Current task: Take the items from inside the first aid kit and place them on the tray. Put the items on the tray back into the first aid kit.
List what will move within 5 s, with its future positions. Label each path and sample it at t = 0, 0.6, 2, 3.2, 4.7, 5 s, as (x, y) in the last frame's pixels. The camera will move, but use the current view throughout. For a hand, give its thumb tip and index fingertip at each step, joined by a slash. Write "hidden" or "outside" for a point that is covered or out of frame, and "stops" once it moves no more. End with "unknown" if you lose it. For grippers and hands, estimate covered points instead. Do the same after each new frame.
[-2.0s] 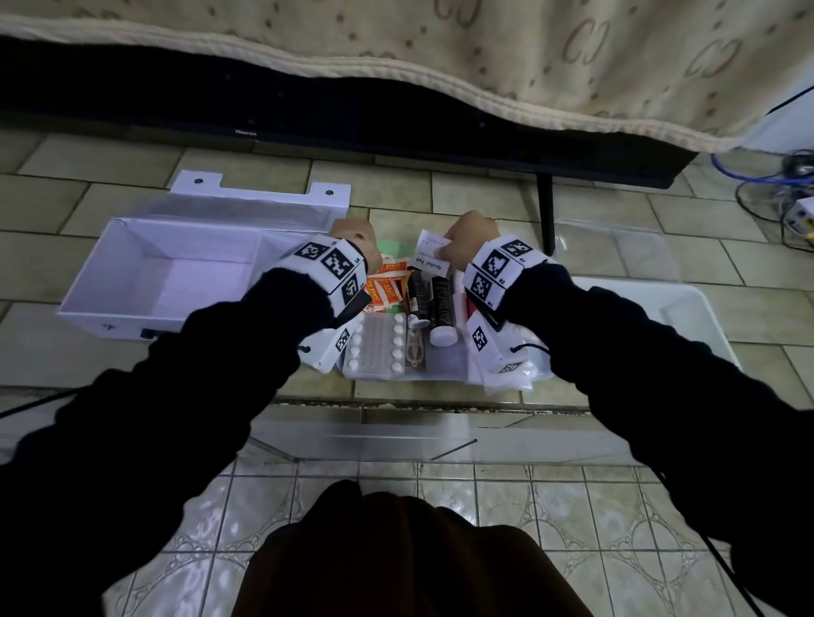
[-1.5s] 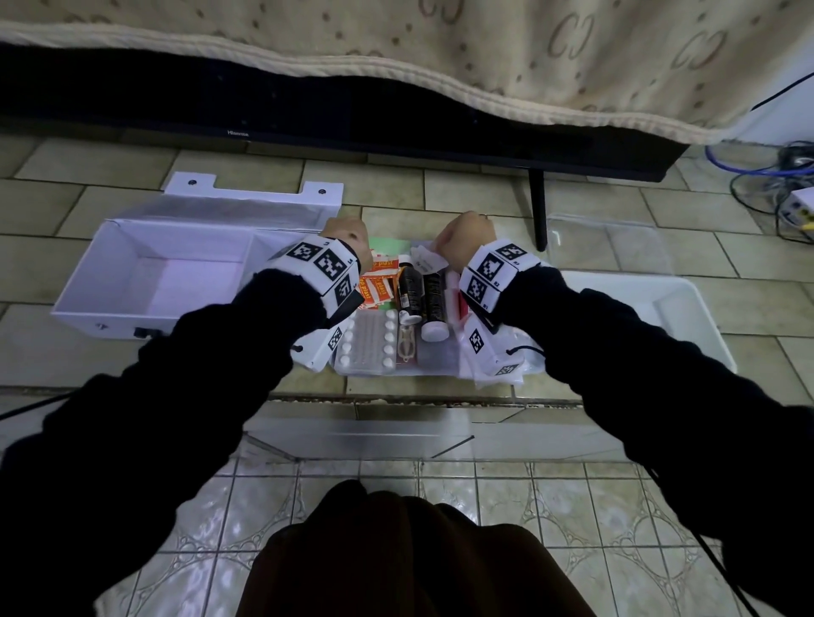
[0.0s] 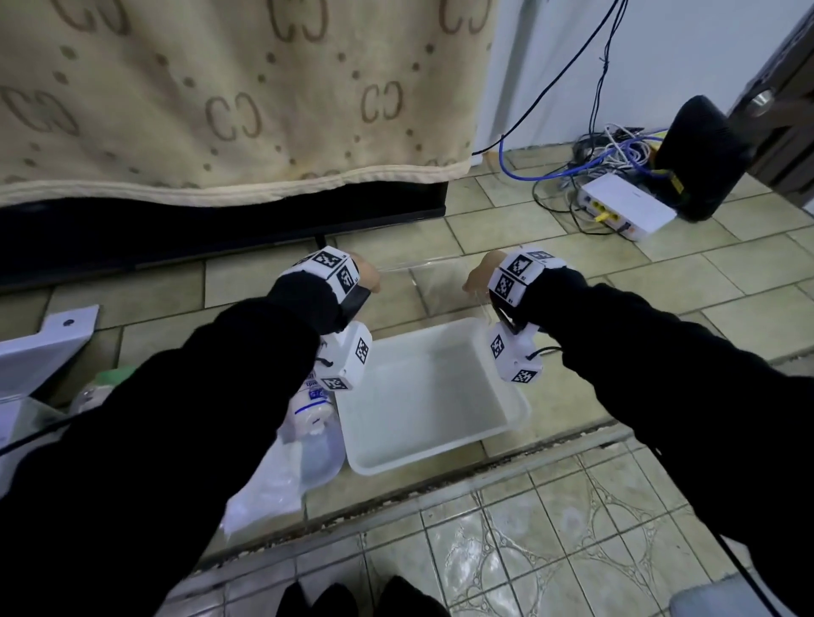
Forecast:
clear plastic lid: (426, 275) (421, 259) (426, 380) (432, 388) (425, 393) (425, 393)

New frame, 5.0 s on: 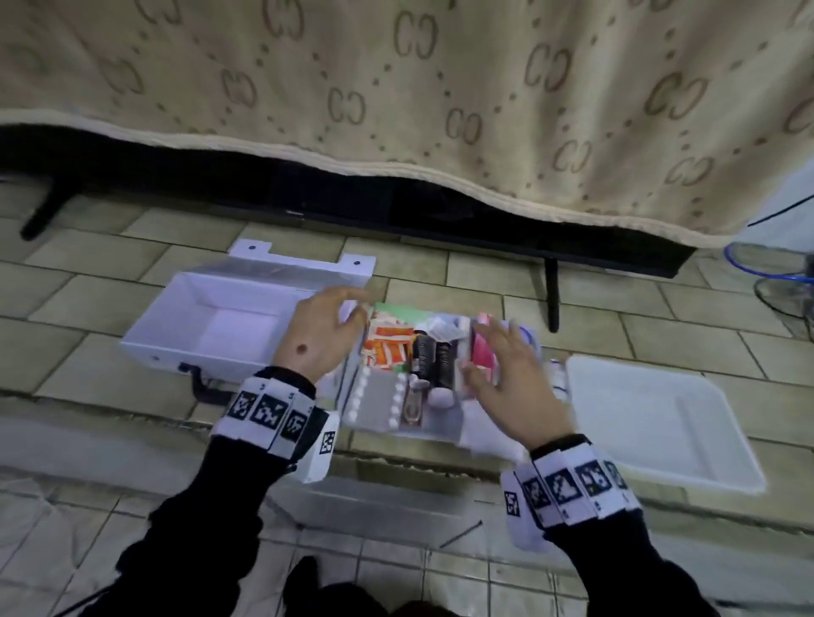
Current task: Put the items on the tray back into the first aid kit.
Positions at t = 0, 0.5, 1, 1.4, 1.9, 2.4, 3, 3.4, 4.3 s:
small white bottle with blue label: (557, 382) (557, 382) (557, 382) (557, 382) (557, 382) (545, 381) (532, 370) (323, 304) (291, 367)
left hand: (360, 304)/(368, 293) (200, 277)/(211, 271) (194, 311)/(201, 279) (187, 314)/(199, 284) (185, 313)/(196, 287) (285, 318)/(285, 311) (280, 317)/(283, 302) (273, 311)/(284, 301) (296, 339)/(286, 304)
right hand: (460, 358)/(469, 316) (287, 326)/(295, 295) (299, 355)/(303, 333) (299, 366)/(303, 349) (297, 338)/(298, 316) (551, 373)/(578, 378) (545, 379)/(551, 372) (338, 311)/(335, 296) (323, 345)/(307, 329)

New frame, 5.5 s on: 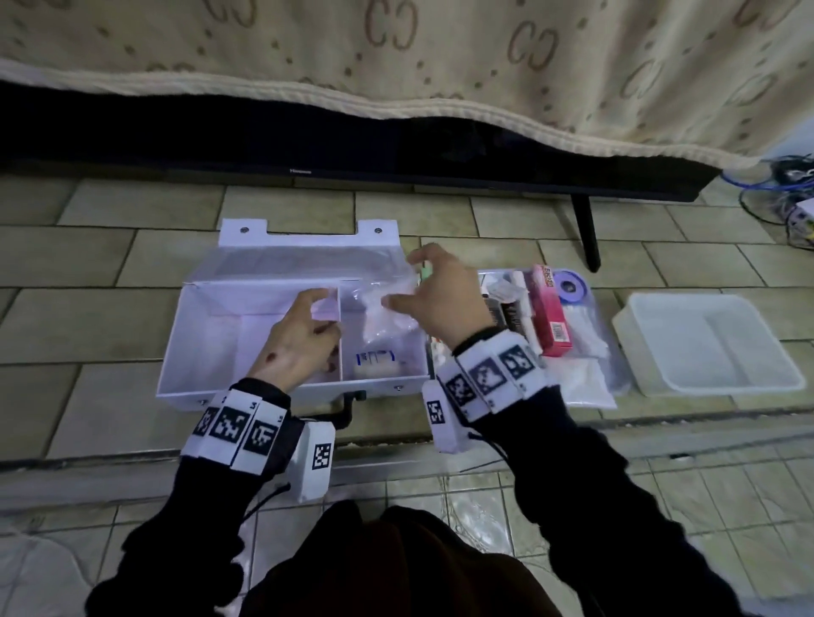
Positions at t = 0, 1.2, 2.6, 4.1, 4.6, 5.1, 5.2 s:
clear bag of cotton: (385, 309) (365, 331) (360, 330) hidden hidden hidden hidden
flat white gauze packet: (581, 383) (581, 383) (400, 303) (375, 326) (367, 321) stops
left hand: (337, 325)/(331, 289) (332, 325)/(349, 300) (328, 305)/(343, 283) (352, 328)/(364, 307) (439, 328)/(429, 301) (433, 328)/(431, 305) (447, 321)/(438, 284)
right hand: (385, 298)/(406, 260) (387, 313)/(370, 297) (392, 292)/(420, 261) (407, 292)/(384, 285) (608, 331)/(601, 320) (594, 330)/(614, 311) (601, 326)/(621, 311)

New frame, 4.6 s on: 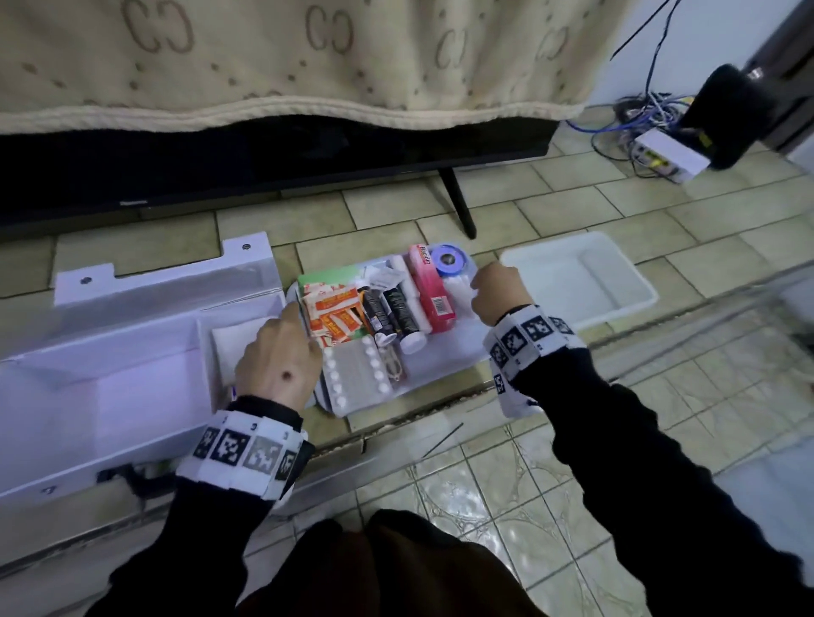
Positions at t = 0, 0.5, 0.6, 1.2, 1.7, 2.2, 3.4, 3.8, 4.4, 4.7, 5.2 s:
clear bag of cotton swabs: (466, 295) (465, 287) (465, 285) (368, 252) (269, 347) (276, 347) (281, 344) (281, 344) hidden hidden hidden
pink Bacidin box: (430, 288) (430, 288) (430, 288) (430, 288) (430, 288) (430, 288) hidden (434, 279) (20, 344) (56, 384) (53, 380)
left hand: (312, 334)/(300, 309) (308, 335)/(305, 311) (318, 325)/(304, 289) (241, 371)/(266, 356) (254, 368)/(276, 360) (243, 371)/(266, 361) (220, 351)/(257, 328) (204, 356)/(197, 316) outside outside/(2, 353) outside/(48, 372)
right hand: (485, 293)/(480, 284) (475, 295)/(490, 273) (480, 289)/(495, 271) (363, 256)/(382, 221) (273, 319)/(272, 300) (272, 319)/(286, 274) (381, 267)/(389, 256) (428, 271)/(451, 272) (59, 348)/(48, 327) (85, 376)/(78, 360) (85, 349)/(84, 356)

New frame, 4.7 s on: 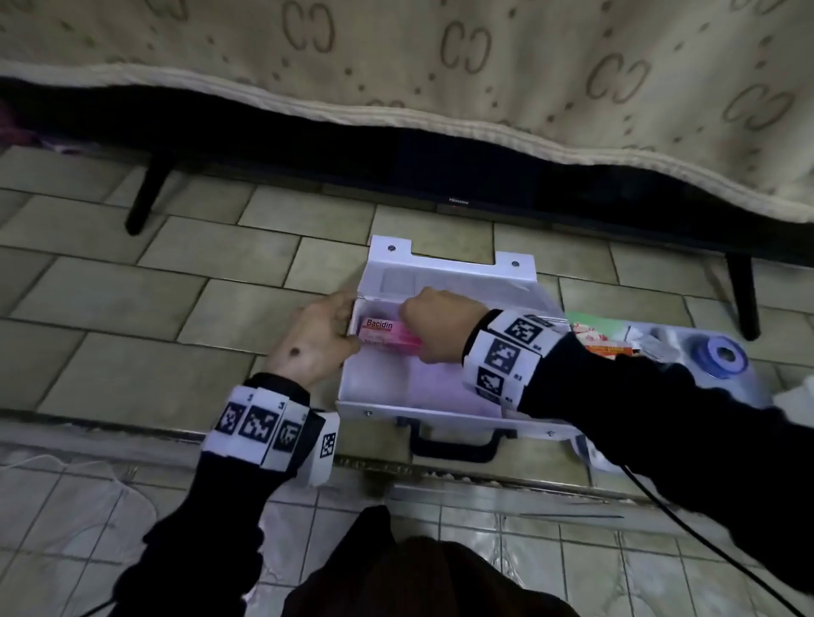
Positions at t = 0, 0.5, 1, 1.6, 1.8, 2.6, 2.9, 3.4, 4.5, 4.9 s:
pink Bacidin box: (397, 335) (396, 332) (428, 337) stops
black and orange tube: (643, 382) (643, 382) (643, 382) (643, 382) (651, 382) (650, 391) (666, 379) (459, 333) (402, 355) (384, 355)
black tube with white cap: (670, 394) (670, 394) (670, 394) (670, 394) (671, 398) (677, 398) (695, 388) (588, 322) (468, 332) (432, 365)
left hand: (351, 340)/(364, 293) (351, 342)/(385, 320) (356, 344)/(384, 327) (695, 422)/(662, 354) (679, 420)/(640, 359) (667, 427)/(645, 341) (687, 412)/(669, 330) (501, 379)/(471, 296) (395, 358)/(385, 330) (371, 320)/(382, 301)
right hand: (418, 337)/(408, 320) (430, 317)/(413, 319) (482, 306)/(468, 311) (693, 442)/(674, 357) (693, 442)/(668, 349) (685, 438)/(669, 351) (702, 431)/(688, 341) (590, 371)/(582, 267) (460, 376)/(459, 276) (460, 391)/(385, 335)

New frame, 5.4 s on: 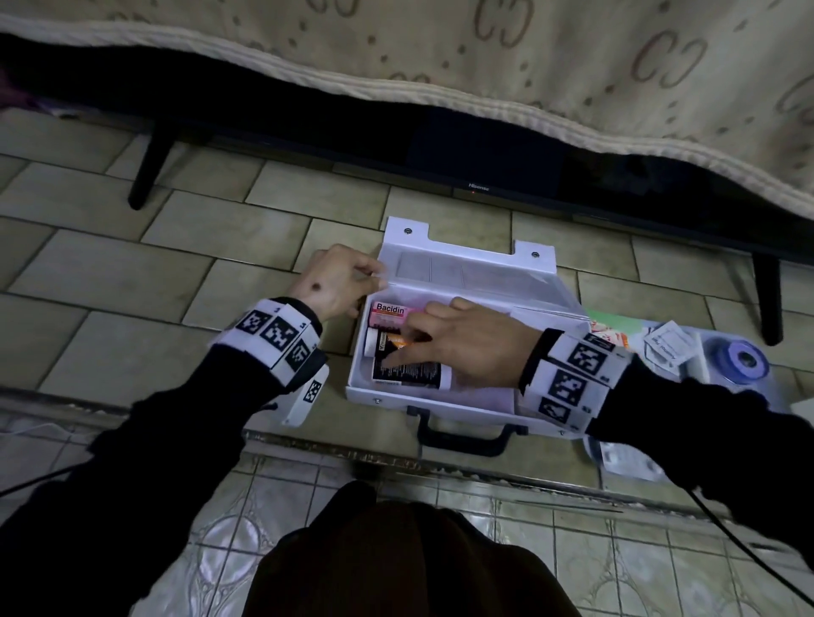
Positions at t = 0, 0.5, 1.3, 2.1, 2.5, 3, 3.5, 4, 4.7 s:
black tube with white cap: (412, 373) (401, 382) (396, 373) (396, 373) (396, 373) (396, 373) hidden hidden hidden
short white gauze roll: hidden (716, 410) (716, 410) (728, 413) (721, 403) (713, 391) (509, 332) (482, 348) (446, 367)
long white gauze roll: hidden (698, 364) (698, 364) (698, 364) (702, 357) (729, 380) (599, 329) (484, 356) (465, 370)
left hand: (385, 278)/(384, 265) (386, 279)/(386, 265) (386, 283)/(385, 271) (738, 410)/(715, 400) (722, 405)/(698, 404) (723, 408)/(712, 409) (532, 338)/(512, 328) (466, 338)/(459, 328) (444, 332)/(439, 321)
right hand: (455, 381)/(383, 359) (417, 386)/(405, 361) (414, 353)/(431, 334) (731, 361)/(734, 384) (703, 370)/(711, 380) (727, 386)/(762, 404) (601, 343)/(598, 335) (491, 349)/(496, 344) (479, 378)/(478, 365)

